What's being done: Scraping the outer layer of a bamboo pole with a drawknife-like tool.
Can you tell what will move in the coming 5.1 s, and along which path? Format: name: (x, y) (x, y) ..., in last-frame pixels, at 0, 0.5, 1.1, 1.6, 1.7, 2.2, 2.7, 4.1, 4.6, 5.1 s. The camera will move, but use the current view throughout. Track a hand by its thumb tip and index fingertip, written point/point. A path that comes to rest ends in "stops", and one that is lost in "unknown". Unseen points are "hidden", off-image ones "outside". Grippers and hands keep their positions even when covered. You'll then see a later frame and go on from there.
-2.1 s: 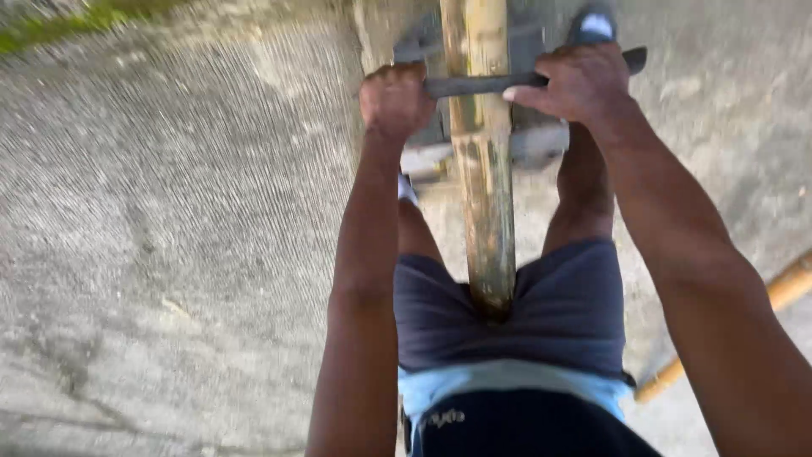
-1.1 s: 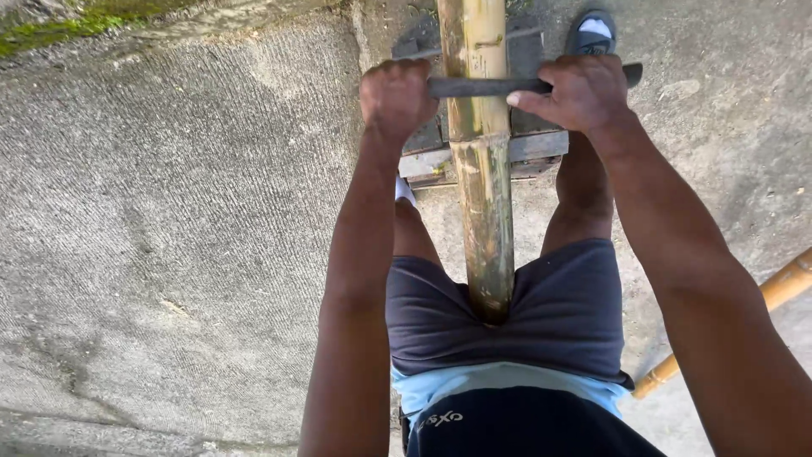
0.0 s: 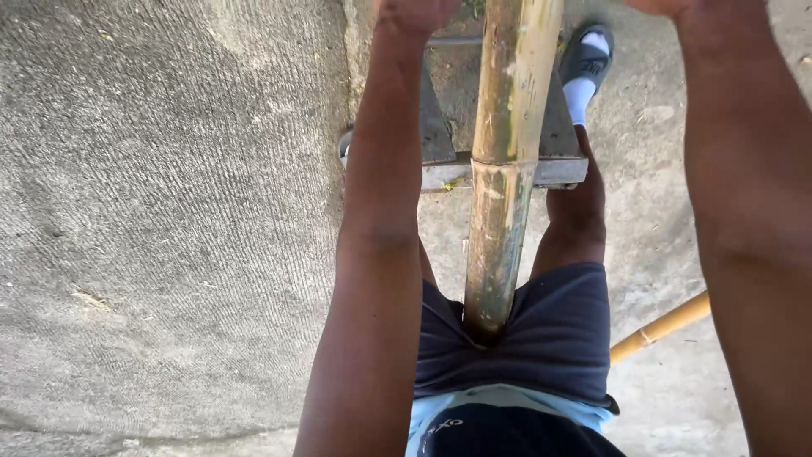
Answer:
dark metal scraping blade: (531, 144) (524, 216) (526, 185) (529, 204) (531, 124) (529, 202) (535, 186) outside outside outside
left hand: (463, 9)/(442, 1) (459, 193)/(449, 188) (472, 164)/(448, 168) (474, 181)/(459, 183) (463, 117)/(452, 112) (480, 180)/(453, 188) (473, 160)/(463, 161) outside unknown
right hand: (571, 43)/(616, 19) (537, 224)/(576, 217) (542, 204)/(585, 202) (546, 208)/(575, 193) (543, 154)/(571, 135) (539, 216)/(566, 199) (552, 199)/(586, 187) unknown

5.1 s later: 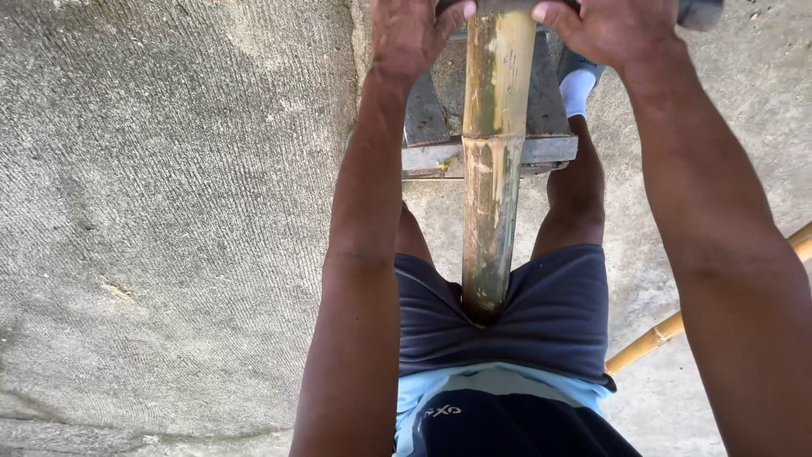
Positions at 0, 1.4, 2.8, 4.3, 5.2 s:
dark metal scraping blade: (520, 5) hidden (518, 109) hidden (522, 114)

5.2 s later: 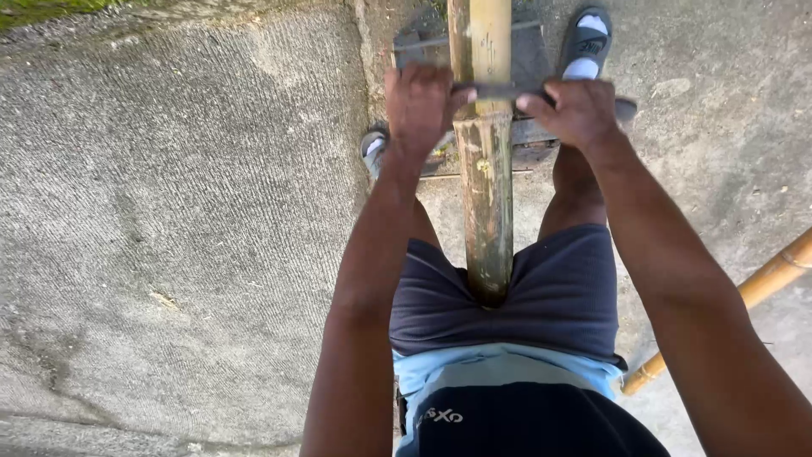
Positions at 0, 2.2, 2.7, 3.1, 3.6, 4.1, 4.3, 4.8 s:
dark metal scraping blade: (504, 91) hidden (513, 9) (518, 104) (517, 58) (515, 9) (519, 68) (525, 96)
left hand: (474, 90)/(446, 82) outside (463, 29)/(438, 11) (467, 118)/(443, 113) outside (478, 29)/(449, 3) (479, 80)/(453, 71) (477, 106)/(453, 94)

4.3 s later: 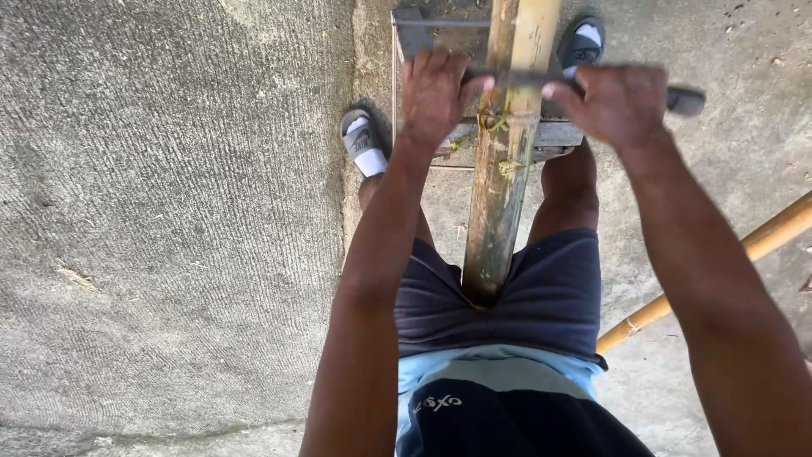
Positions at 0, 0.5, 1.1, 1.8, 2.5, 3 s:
dark metal scraping blade: (535, 79) (538, 109) (534, 120) (532, 102) outside hidden
left hand: (495, 86)/(464, 72) (491, 114)/(462, 97) (495, 112)/(466, 93) (493, 99)/(464, 94) outside unknown
right hand: (551, 103)/(592, 107) (550, 122)/(586, 127) (547, 126)/(585, 132) (540, 117)/(575, 125) outside unknown

